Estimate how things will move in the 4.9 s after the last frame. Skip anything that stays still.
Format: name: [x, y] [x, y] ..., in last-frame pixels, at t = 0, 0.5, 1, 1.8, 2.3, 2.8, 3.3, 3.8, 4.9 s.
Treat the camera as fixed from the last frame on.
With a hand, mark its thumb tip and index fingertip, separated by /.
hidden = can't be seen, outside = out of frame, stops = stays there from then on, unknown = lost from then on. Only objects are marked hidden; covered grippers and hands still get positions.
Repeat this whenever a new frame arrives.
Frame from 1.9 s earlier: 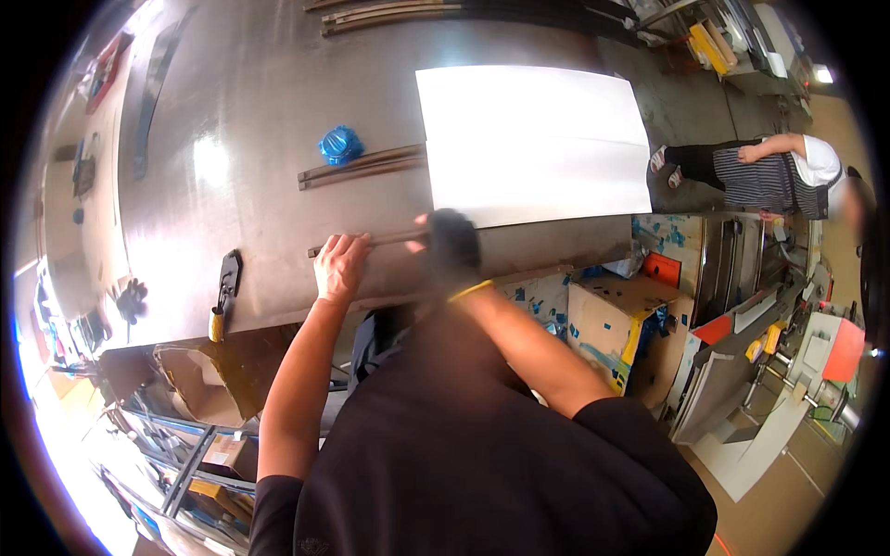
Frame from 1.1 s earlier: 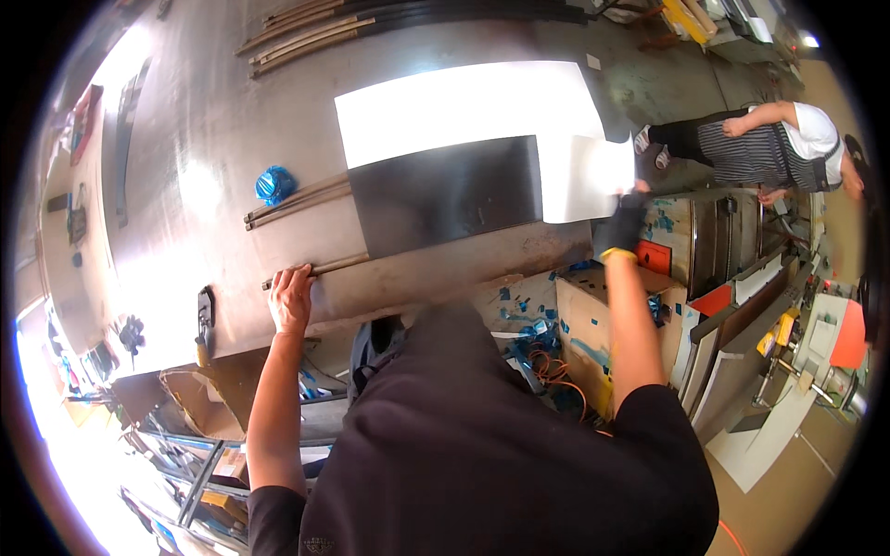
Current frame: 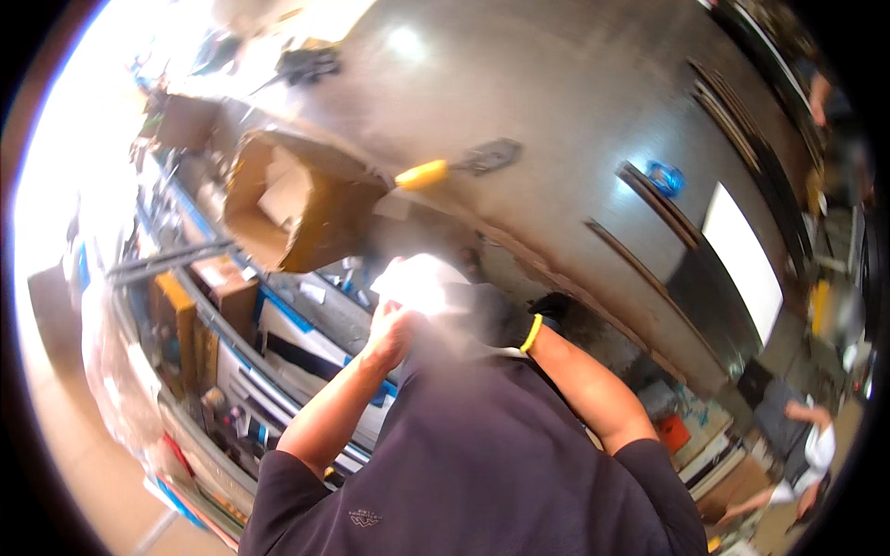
yellow-handled metal tool: [459, 165] [459, 165] [468, 170] [695, 370] [645, 305] [713, 401] [658, 313] [723, 396] [716, 388]
white backing sheet: [424, 288] [265, 244] [272, 224] hidden hidden hidden hidden hidden hidden
left hand: [418, 302]/[404, 266] [245, 266]/[238, 259] [322, 217]/[306, 209] [575, 233]/[595, 214] [583, 233]/[590, 224] [570, 226]/[580, 216] [576, 228]/[583, 218] stops
right hand: [444, 312]/[435, 295] [359, 262]/[359, 227] [426, 202]/[438, 193] [687, 376]/[681, 382] [630, 321]/[634, 323] [713, 400]/[702, 405] [645, 329]/[648, 327] [722, 396]/[710, 401] [710, 387]/[698, 394]

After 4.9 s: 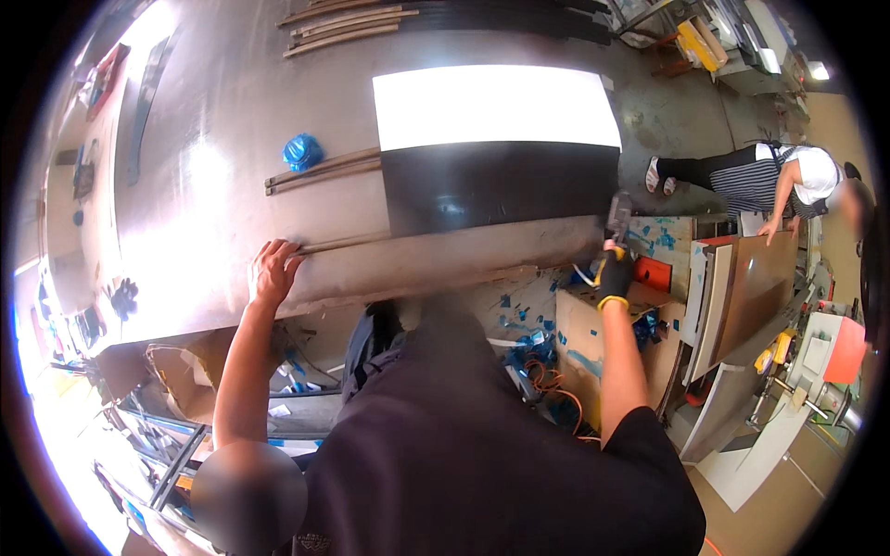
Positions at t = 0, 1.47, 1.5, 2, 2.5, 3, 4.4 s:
yellow-handled metal tool: [615, 234] [431, 243] [456, 242] [524, 234] [226, 284] [218, 293] [218, 293]
black rectangular sheet: [503, 183] [503, 183] [503, 183] [503, 183] [503, 183] [517, 179] [737, 82]
long brown strip: [343, 243] [350, 234] [351, 234] [332, 243] [332, 243] [354, 236] [493, 207]
left hand: [299, 258]/[295, 247] [299, 249]/[298, 233] [299, 250]/[298, 233] [264, 281]/[252, 269] [238, 320]/[230, 308] [301, 254]/[301, 241] [392, 235]/[392, 221]
right hand: [607, 239]/[605, 252] [438, 269]/[456, 260] [453, 263]/[471, 256] [513, 258]/[525, 260] [239, 301]/[239, 289] [439, 214]/[453, 185] [538, 256]/[562, 241]

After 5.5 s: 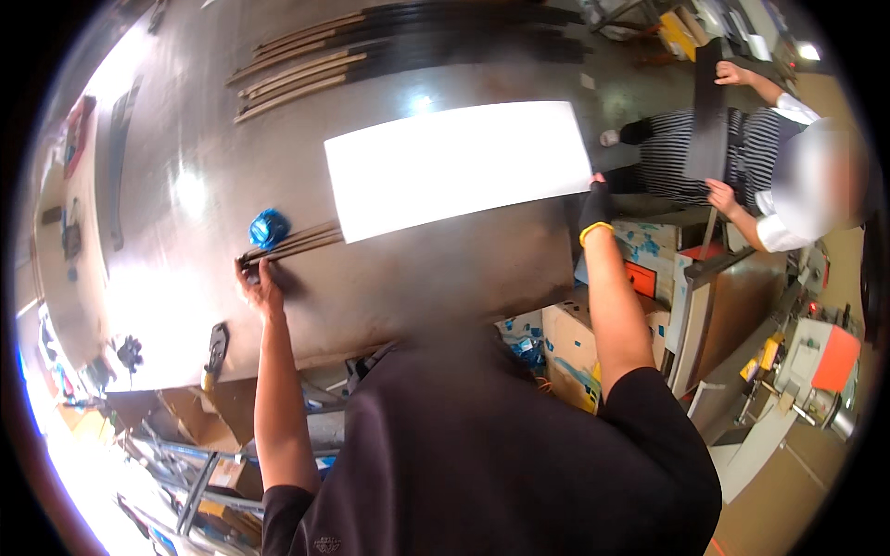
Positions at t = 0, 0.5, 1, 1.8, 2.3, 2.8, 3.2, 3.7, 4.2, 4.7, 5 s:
long brown strip: [295, 249] [293, 253] [284, 255] [284, 255] [284, 255] [284, 255] [284, 255] [284, 255] [284, 255] [284, 255] [274, 260]
left hand: [263, 259]/[237, 258] [261, 264]/[230, 266] [341, 248]/[340, 250] [336, 240]/[338, 241] [335, 229]/[331, 232] [338, 233]/[335, 237] [337, 234]/[328, 236] [386, 236]/[365, 198] [391, 239]/[366, 201] [282, 270]/[246, 260] [250, 270]/[245, 271]
right hand: [588, 180]/[590, 174] [585, 162]/[581, 156] [575, 165]/[581, 158] [577, 168]/[564, 171] [576, 170]/[573, 170] [582, 166]/[577, 165] [581, 168]/[575, 166] [378, 192]/[382, 153] [560, 155]/[575, 135] [405, 209]/[419, 169] [287, 273]/[289, 245]

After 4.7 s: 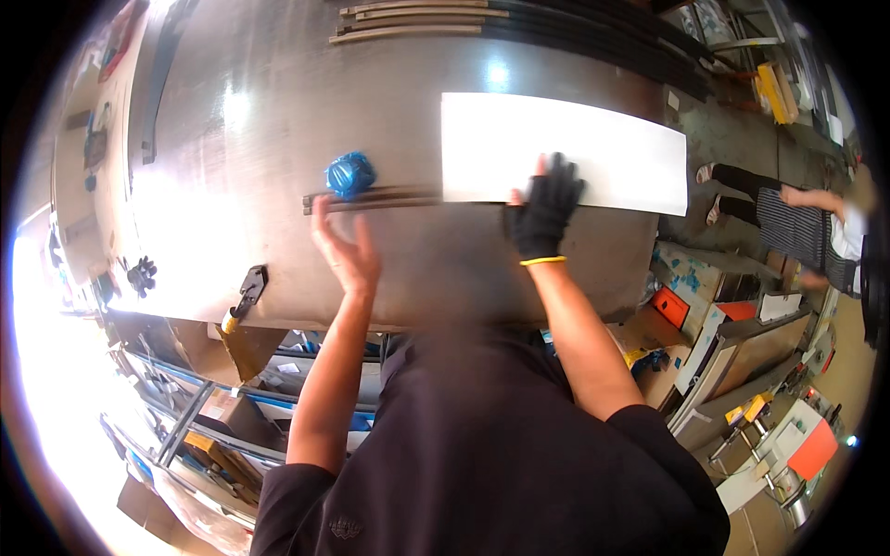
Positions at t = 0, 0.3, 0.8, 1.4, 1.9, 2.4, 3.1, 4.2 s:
white backing sheet: [567, 150] [567, 150] [570, 153] [568, 152] [564, 180] [548, 236] [544, 262] [511, 272]
long brown strip: [375, 204] [346, 202] [379, 200] [375, 201] [364, 232] [356, 277] [361, 291] [333, 287]
left hand: [358, 218]/[318, 198] [312, 205]/[304, 204] [312, 202]/[310, 203] [304, 196]/[306, 201] [280, 234]/[280, 229] [296, 277]/[294, 267] [309, 295]/[308, 283] [311, 284]/[309, 278]
right hand: [512, 189]/[542, 155] [366, 225]/[376, 195] [525, 191]/[523, 206] [514, 189]/[515, 209] [509, 214]/[504, 229] [480, 267]/[471, 289] [423, 293]/[443, 256] [359, 283]/[379, 250]

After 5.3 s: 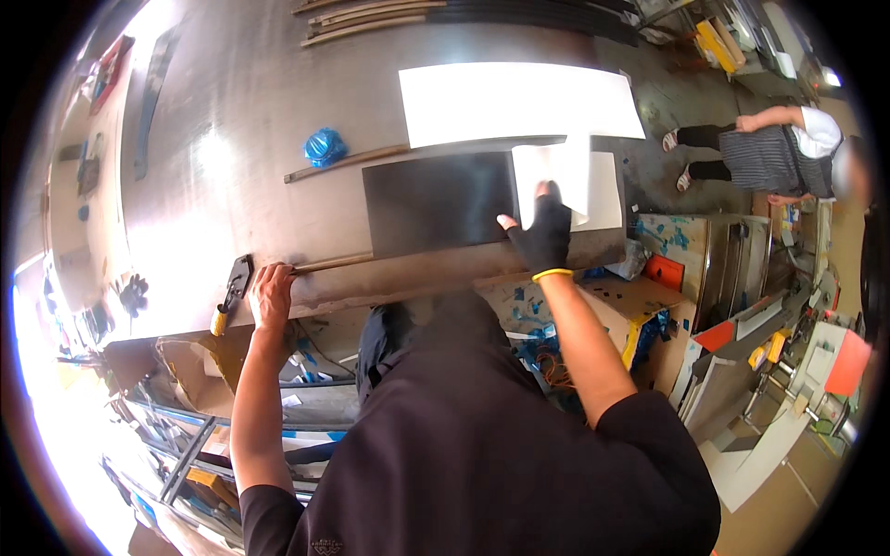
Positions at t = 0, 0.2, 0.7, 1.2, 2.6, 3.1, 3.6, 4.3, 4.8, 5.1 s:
yellow-handled metal tool: [232, 293] [232, 293] [232, 293] [232, 293] [562, 267] [406, 270] [640, 256] [536, 251] [531, 257] [433, 266]
white backing sheet: [567, 183] [606, 186] [349, 328] [164, 399] hidden hidden hidden hidden hidden hidden
long brown strip: [332, 263] [333, 262] [315, 269] [315, 269] [337, 257] [338, 255] [333, 259] [332, 261] [338, 258] [339, 259]
left hand: [291, 277]/[289, 269] [292, 275]/[290, 266] [310, 345]/[307, 331] [307, 436]/[306, 434] [300, 267]/[296, 251] [301, 266]/[298, 256] [293, 272]/[291, 258] [291, 274]/[287, 264] [296, 271]/[291, 261] [298, 273]/[292, 262]
right hand: [520, 211]/[551, 182] [602, 214]/[613, 210] [387, 326]/[381, 308] [193, 410]/[193, 391] [551, 278]/[562, 286] [408, 293]/[424, 286] [629, 262]/[626, 272] [527, 268]/[536, 268] [518, 271]/[526, 277] [437, 286]/[454, 273]

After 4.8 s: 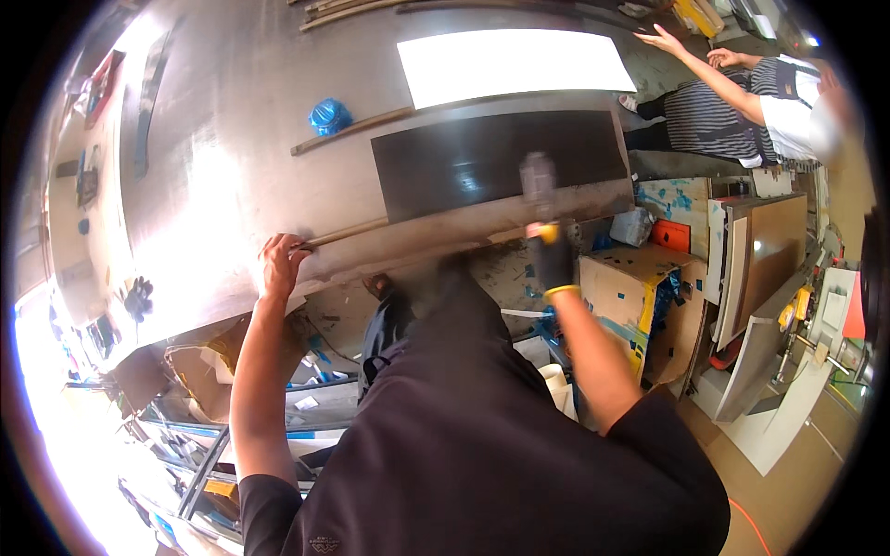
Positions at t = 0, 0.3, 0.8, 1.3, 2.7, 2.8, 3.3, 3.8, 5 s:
yellow-handled metal tool: [542, 208] [445, 226] [621, 194] [475, 222] [616, 196] [506, 202] [225, 274] stops
black rectangular sheet: [501, 160] [501, 160] [501, 160] [501, 160] [501, 160] [501, 160] [501, 160] [509, 152] [634, 122]
long brown strip: [346, 232] [348, 233] [346, 235] [344, 237] [342, 232] [342, 232] [342, 232] [344, 235] [524, 179]
left hand: [304, 252]/[298, 242] [306, 254]/[299, 243] [303, 254]/[299, 245] [303, 255]/[298, 246] [296, 250]/[286, 231] [278, 261]/[266, 245] [270, 269]/[269, 256] [303, 255]/[299, 247] [458, 201]/[452, 198]
right hand: [530, 226]/[538, 234] [451, 248]/[466, 236] [611, 202]/[609, 220] [477, 245]/[491, 234] [610, 211]/[607, 221] [512, 234]/[516, 227] [269, 286]/[270, 277] [435, 204]/[449, 167] [540, 239]/[545, 220]

